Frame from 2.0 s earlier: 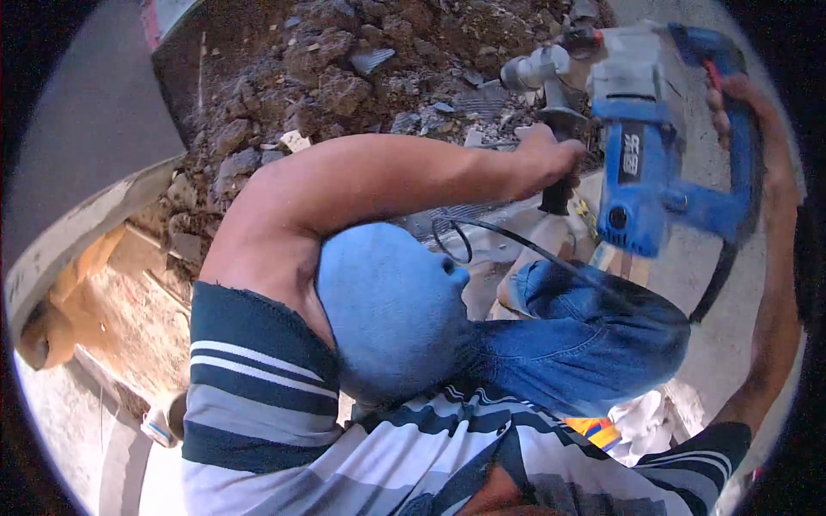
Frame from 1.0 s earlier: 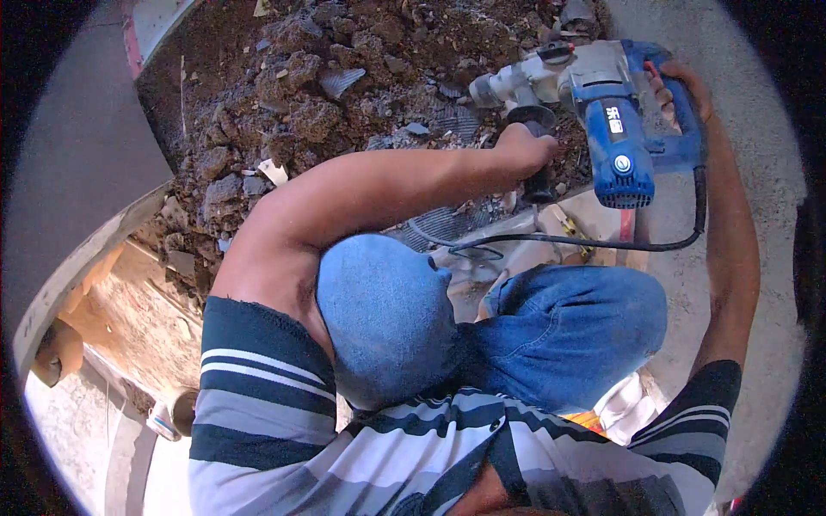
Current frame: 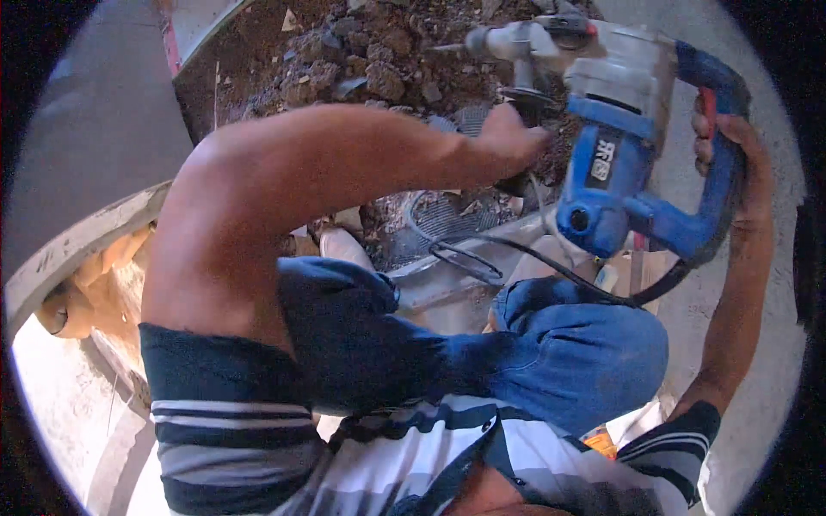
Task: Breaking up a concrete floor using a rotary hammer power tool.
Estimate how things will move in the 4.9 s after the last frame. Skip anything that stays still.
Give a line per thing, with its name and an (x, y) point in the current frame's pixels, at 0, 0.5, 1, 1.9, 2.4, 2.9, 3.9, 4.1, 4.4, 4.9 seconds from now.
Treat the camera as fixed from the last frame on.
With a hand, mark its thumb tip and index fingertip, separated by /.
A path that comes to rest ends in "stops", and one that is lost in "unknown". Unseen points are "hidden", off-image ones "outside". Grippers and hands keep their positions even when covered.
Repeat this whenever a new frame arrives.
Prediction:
blue and silver rotary hammer: (617, 119) (596, 126) (609, 168) (628, 197) (611, 196) (658, 195) (623, 191) (603, 168) (630, 210) (610, 91)
left hand: (545, 137)/(531, 144) (533, 156)/(526, 158) (539, 195)/(529, 184) (563, 216)/(552, 212) (548, 212)/(537, 207) (589, 196)/(568, 186) (550, 192)/(543, 189) (540, 187)/(534, 185) (568, 218)/(557, 200) (571, 152)/(565, 154)
right hand: (716, 110)/(697, 109) (668, 113)/(655, 110) (677, 172)/(662, 169) (689, 203)/(677, 201) (659, 213)/(647, 210) (728, 210)/(710, 200) (677, 189)/(665, 189) (667, 165)/(655, 165) (706, 212)/(689, 200) (651, 30)/(642, 39)

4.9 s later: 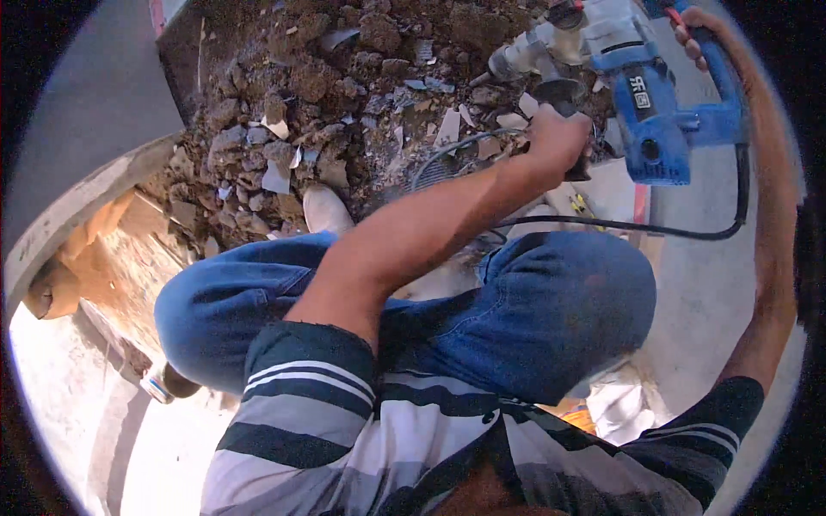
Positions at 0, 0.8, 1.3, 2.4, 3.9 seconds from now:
blue and silver rotary hammer: (629, 64) (591, 17) (595, 59) (596, 53) (625, 119)
left hand: (577, 122)/(570, 123) (575, 82)/(560, 88) (556, 119)/(548, 117) (554, 122)/(536, 121) (552, 175)/(532, 159)
right hand: (683, 14)/(671, 20) outside (624, 15)/(619, 26) (627, 8)/(617, 19) (684, 90)/(666, 93)

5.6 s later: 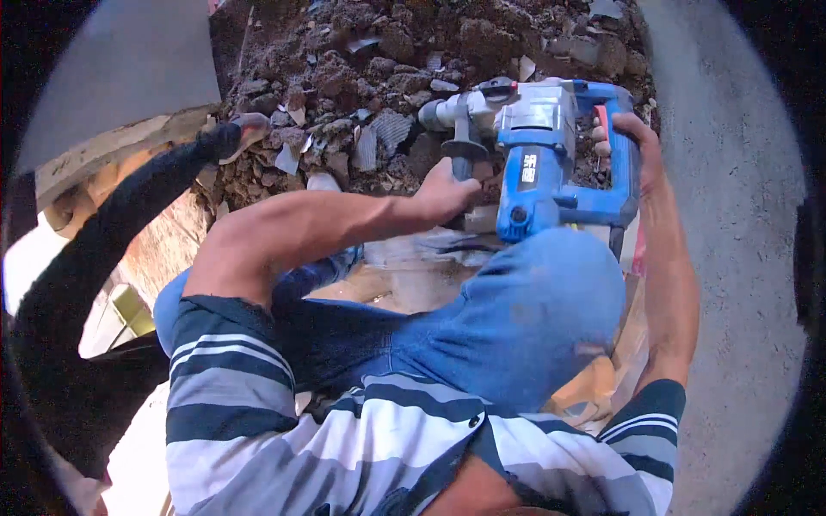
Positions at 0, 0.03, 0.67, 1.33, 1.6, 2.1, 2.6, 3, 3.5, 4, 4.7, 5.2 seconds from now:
blue and silver rotary hammer: (538, 138) (535, 137) (556, 81) (449, 10) outside outside (557, 22) (352, 4) (407, 6) (464, 53) (503, 63) (512, 60)
left hand: (476, 185)/(466, 176) (471, 186)/(461, 176) (512, 136)/(498, 125) (285, 44)/(271, 33) (303, 63)/(298, 49) (254, 140)/(258, 128) (312, 89)/(300, 67) (304, 111)/(307, 98) (370, 153)/(389, 126) (329, 143)/(348, 129) (323, 144)/(340, 125) (295, 88)/(303, 63)
right hand: (619, 119)/(599, 120) (618, 116)/(599, 117) (632, 29)/(617, 38) outside outside outside (669, 17)/(651, 3) outside outside (521, 57)/(524, 37) (590, 97)/(579, 65) (579, 86)/(589, 62)

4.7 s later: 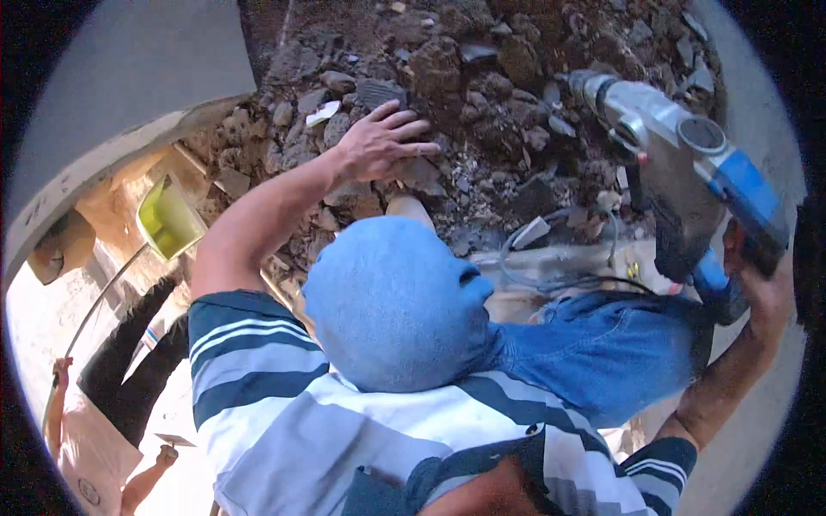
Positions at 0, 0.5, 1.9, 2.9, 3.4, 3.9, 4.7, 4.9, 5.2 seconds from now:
blue and silver rotary hammer: (681, 174) (688, 174) (693, 160) (520, 260) (520, 256) (551, 244) (530, 289) (514, 268) (521, 259)
left hand: (410, 161)/(437, 142) (376, 84)/(399, 53) (350, 64)/(381, 47) (465, 233)/(453, 226) (457, 219)/(444, 212) (472, 213)/(464, 207) (468, 259)/(453, 245) (455, 242)/(441, 229) (453, 241)/(439, 229)
right hand: (740, 264)/(741, 227) (737, 250)/(744, 222) (756, 237)/(755, 205) (595, 331)/(590, 311) (602, 299)/(592, 298) (621, 280)/(609, 277) (622, 345)/(612, 326) (601, 312)/(594, 303) (594, 296)/(583, 291)

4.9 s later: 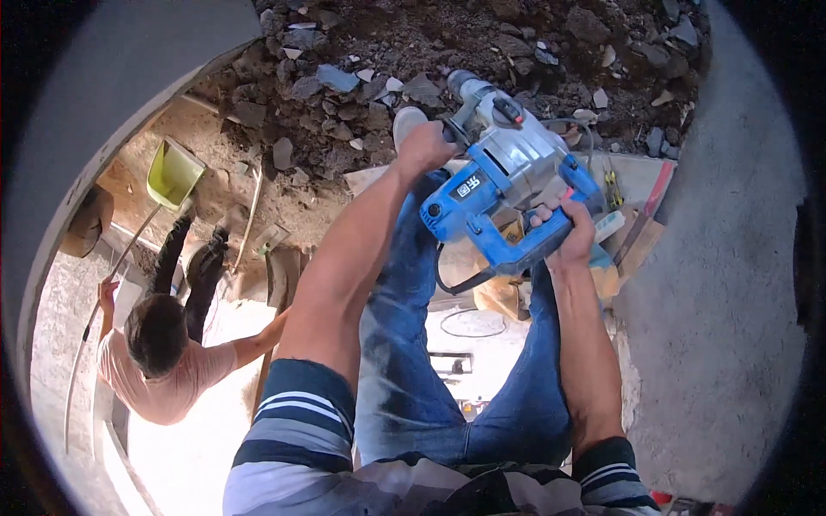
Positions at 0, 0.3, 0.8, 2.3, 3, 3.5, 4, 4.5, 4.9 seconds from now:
blue and silver rotary hammer: (501, 170) (507, 165) (470, 151) (567, 189) (516, 180) (543, 161) (559, 210) (599, 142) (601, 120)
left hand: (453, 150)/(441, 141) (451, 150)/(439, 141) (407, 154)/(397, 148) (501, 175)/(487, 166) (477, 166)/(459, 158) (484, 159)/(470, 153) (510, 190)/(492, 177) (544, 159)/(529, 152) (551, 146)/(537, 146)
right hand: (567, 205)/(562, 198) (565, 196)/(557, 192) (556, 170)/(541, 165) (630, 214)/(618, 208) (586, 195)/(578, 196) (612, 165)/(606, 169) (633, 239)/(622, 232) (667, 133)/(662, 136) (658, 96)/(652, 104)

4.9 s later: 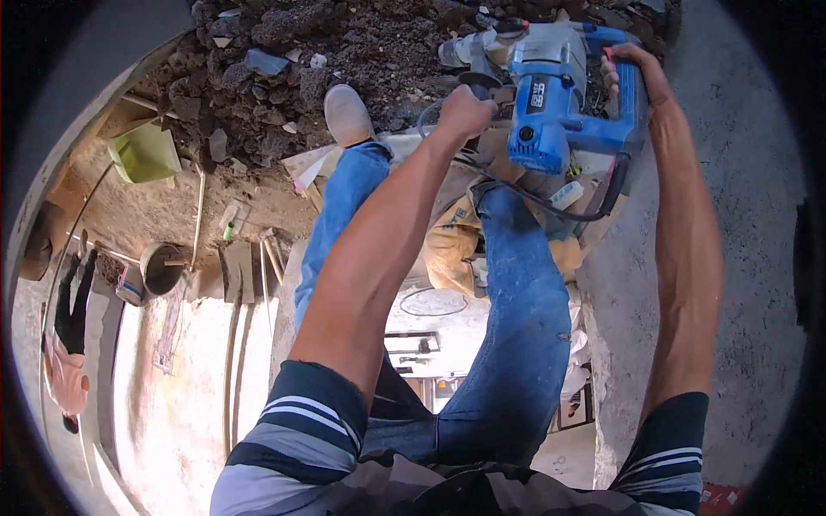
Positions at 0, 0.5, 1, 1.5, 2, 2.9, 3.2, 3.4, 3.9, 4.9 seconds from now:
blue and silver rotary hammer: (549, 77) (528, 155) (488, 181) (514, 132) (517, 98) (485, 168) (520, 122) (513, 107) (467, 167) (563, 176)
left hand: (494, 108)/(479, 110) (471, 162)/(449, 156) (453, 171)/(441, 160) (462, 150)/(453, 144) (471, 131)/(456, 125) (440, 166)/(431, 155) (463, 149)/(450, 139) (460, 140)/(449, 134) (424, 169)/(415, 153) (513, 147)/(512, 129)
right hand: (613, 50)/(607, 59) (619, 148)/(605, 149) (554, 202)/(547, 200) (592, 118)/(585, 124) (586, 73)/(579, 81) (557, 170)/(548, 171) (590, 113)/(584, 118) (582, 88)/(575, 95) (537, 169)/(529, 176) (623, 219)/(618, 214)

